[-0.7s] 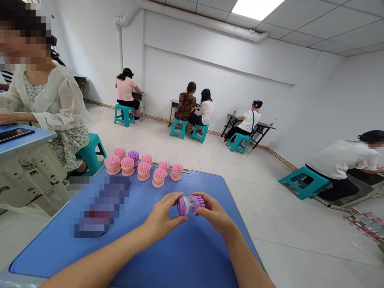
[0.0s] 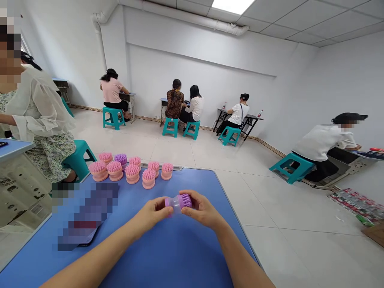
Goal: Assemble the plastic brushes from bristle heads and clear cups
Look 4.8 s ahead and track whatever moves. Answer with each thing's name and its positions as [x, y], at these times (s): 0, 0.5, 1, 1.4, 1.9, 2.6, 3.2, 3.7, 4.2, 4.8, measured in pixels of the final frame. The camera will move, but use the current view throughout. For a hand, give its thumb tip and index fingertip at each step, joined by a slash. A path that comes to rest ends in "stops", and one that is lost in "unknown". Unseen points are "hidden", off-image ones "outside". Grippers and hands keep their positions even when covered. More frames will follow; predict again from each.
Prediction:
round purple cap: [169, 205] [168, 204] [169, 208] [168, 206] [167, 205] [167, 205] [169, 206] [170, 207] [168, 210] [168, 214]
left hand: [174, 208]/[177, 203] [173, 214]/[174, 197] [171, 218]/[175, 198] [171, 217]/[174, 197] [170, 215]/[172, 195] [173, 212]/[173, 199] [169, 214]/[173, 197] [170, 216]/[173, 198] [174, 217]/[173, 202] [174, 223]/[171, 205]
right hand: [181, 210]/[178, 195] [179, 207]/[178, 193] [179, 202]/[178, 203] [180, 202]/[178, 200] [179, 209]/[178, 198] [178, 208]/[176, 194] [178, 207]/[176, 198] [178, 205]/[176, 201] [176, 207]/[175, 196] [173, 209]/[174, 199]

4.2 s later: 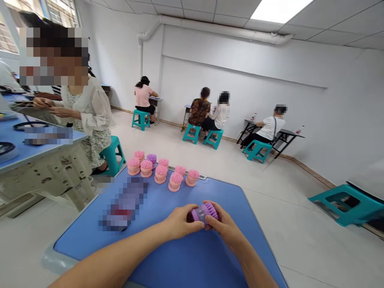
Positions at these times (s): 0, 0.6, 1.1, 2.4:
purple bristle head with clear cup: [207, 213] [205, 215] [200, 216] [198, 212]
left hand: [203, 224]/[200, 209] [200, 230]/[198, 211] [195, 227]/[195, 213] [195, 224]/[198, 202]
right hand: [206, 215]/[204, 203] [203, 216]/[202, 205] [198, 223]/[200, 203] [198, 221]/[198, 205]

